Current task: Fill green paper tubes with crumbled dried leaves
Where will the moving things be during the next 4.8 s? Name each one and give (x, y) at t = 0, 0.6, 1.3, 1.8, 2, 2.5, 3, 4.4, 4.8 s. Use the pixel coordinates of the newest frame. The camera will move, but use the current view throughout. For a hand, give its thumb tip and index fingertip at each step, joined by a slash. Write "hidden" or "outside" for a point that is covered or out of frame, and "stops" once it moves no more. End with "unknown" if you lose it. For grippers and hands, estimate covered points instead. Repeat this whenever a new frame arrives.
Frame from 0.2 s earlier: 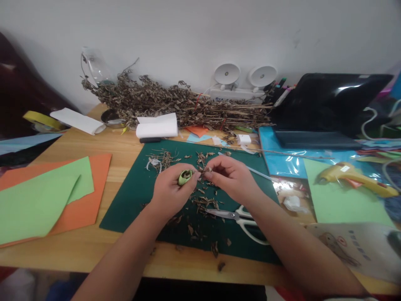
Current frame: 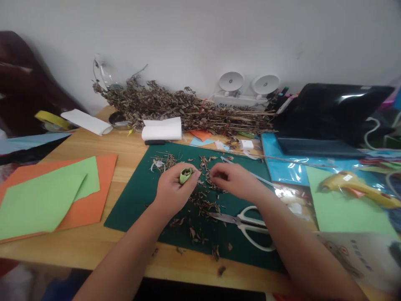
green paper cone tube: (185, 176) (193, 183) (186, 178) (184, 179) (187, 180) (189, 181) (193, 180) (199, 184) (201, 188)
left hand: (195, 172)/(196, 177) (208, 186)/(206, 189) (200, 177)/(199, 178) (200, 177)/(200, 178) (202, 179)/(202, 179) (201, 179)/(207, 177) (201, 180)/(210, 179) (209, 190)/(209, 157) (208, 190)/(211, 160)
right hand: (213, 180)/(211, 181) (211, 189)/(201, 183) (215, 175)/(208, 170) (211, 178)/(212, 177) (214, 180)/(215, 178) (209, 181)/(209, 179) (210, 177)/(206, 175) (218, 177)/(214, 180) (215, 184)/(211, 188)

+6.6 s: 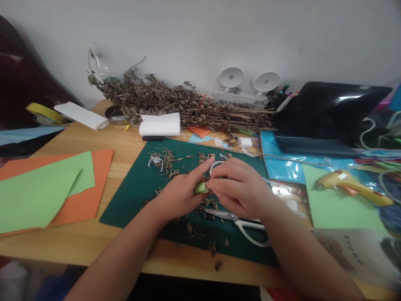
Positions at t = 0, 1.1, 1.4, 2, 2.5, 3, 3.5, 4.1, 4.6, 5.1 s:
green paper cone tube: (201, 188) (201, 188) (201, 189) (200, 189) (200, 191) (200, 191) (196, 191) (194, 195) (196, 195) (185, 180)
left hand: (204, 190)/(213, 157) (197, 189)/(211, 159) (196, 189)/(213, 160) (200, 190)/(213, 159) (200, 189)/(214, 159) (199, 189)/(215, 160) (208, 188)/(213, 172) (204, 192)/(201, 198) (204, 193)/(202, 198) (200, 178)/(194, 189)
right hand: (217, 188)/(208, 189) (210, 186)/(210, 191) (211, 188)/(208, 192) (220, 196)/(209, 195) (217, 198)/(208, 195) (217, 199)/(210, 196) (232, 176)/(223, 168) (212, 209)/(207, 201) (212, 210)/(210, 203) (235, 163)/(230, 152)

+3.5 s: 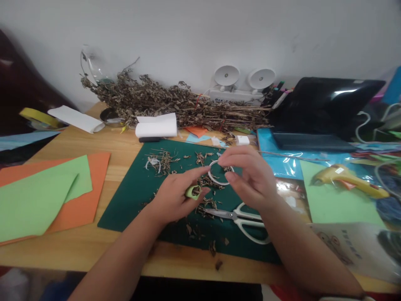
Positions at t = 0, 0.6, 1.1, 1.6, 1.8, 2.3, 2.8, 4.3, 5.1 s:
green paper cone tube: (192, 192) (191, 196) (193, 196) (181, 181) (178, 190) (166, 180) (158, 167) hidden (169, 156)
long translucent glue stick: (251, 173) (251, 173) (251, 173) (251, 173) (251, 173) (238, 172) hidden (223, 194) (247, 185)
left hand: (205, 188)/(209, 172) (200, 192)/(197, 199) (200, 194)/(199, 199) (196, 179)/(190, 190) (158, 148)/(164, 163) (154, 153)/(157, 160) (140, 149)/(140, 147) unknown
right hand: (227, 176)/(218, 168) (208, 210)/(203, 202) (208, 211)/(206, 204) (231, 162)/(225, 152) (234, 170)/(239, 167) (242, 167)/(244, 168) (225, 201)/(206, 191) (224, 195)/(203, 180) (224, 185)/(210, 173)

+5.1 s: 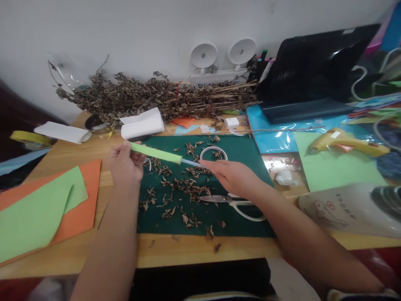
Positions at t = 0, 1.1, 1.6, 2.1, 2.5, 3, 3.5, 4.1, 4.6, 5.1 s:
green paper cone tube: (156, 153) (180, 156) (166, 157) (165, 157) (177, 202) (177, 274) (160, 235) (172, 221) (176, 218) (171, 214)
long translucent glue stick: (204, 166) (212, 162) (225, 168) hidden hidden hidden hidden hidden hidden hidden
left hand: (127, 143)/(125, 146) (151, 146)/(148, 149) (153, 148)/(156, 147) (148, 149)/(151, 148) (155, 201)/(156, 202) (158, 232)/(166, 233) (146, 220)/(145, 220) (142, 218)/(140, 217) (143, 214)/(141, 216) (142, 211)/(140, 208)
right hand: (214, 172)/(198, 162) (216, 165)/(216, 168) (219, 169)/(207, 164) (260, 147)/(239, 144) (161, 297)/(181, 209) outside unknown

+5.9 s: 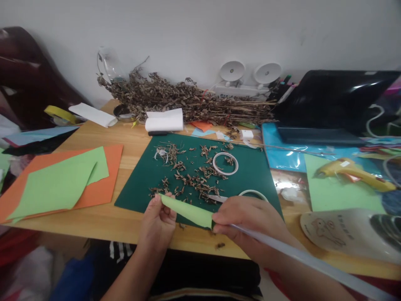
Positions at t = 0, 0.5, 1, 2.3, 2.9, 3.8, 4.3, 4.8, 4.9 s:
green paper cone tube: (187, 211) (183, 205) (186, 203) (191, 208) (193, 209) (161, 203) (167, 211) (173, 210) (173, 211)
long translucent glue stick: (276, 243) (297, 242) (284, 250) (279, 250) (281, 251) (266, 258) (290, 262) (271, 264) (268, 264)
left hand: (161, 198)/(161, 196) (157, 195)/(159, 191) (158, 196)/(160, 192) (158, 193)/(160, 193) (159, 194)/(162, 193) (149, 189)/(153, 185) (155, 188)/(159, 186) (158, 190)/(161, 186) (158, 190)/(161, 186)
right hand: (217, 227)/(214, 226) (255, 228)/(253, 229) (236, 227)/(250, 241) (233, 227)/(241, 236) (234, 228)/(241, 235) (245, 253)/(243, 252) outside/(309, 282) unknown

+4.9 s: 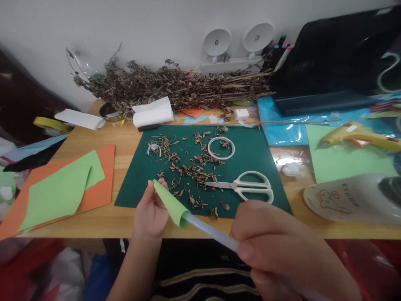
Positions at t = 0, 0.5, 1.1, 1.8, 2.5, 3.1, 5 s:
green paper cone tube: (171, 204) (176, 206) (182, 211) (197, 220) (201, 218) (209, 215) (185, 220)
long translucent glue stick: (251, 253) (240, 256) (253, 253) (274, 274) (282, 263) (290, 251) hidden
left hand: (153, 186)/(155, 181) (153, 185)/(156, 181) (155, 186)/(156, 184) (164, 187)/(162, 192) (166, 187)/(165, 191) (171, 186)/(170, 193) (164, 189)/(166, 188)
right hand: (253, 269)/(241, 264) (214, 247)/(211, 247) (225, 239)/(220, 238) (242, 253)/(235, 245) (251, 247)/(246, 242) (260, 238)/(256, 234) unknown

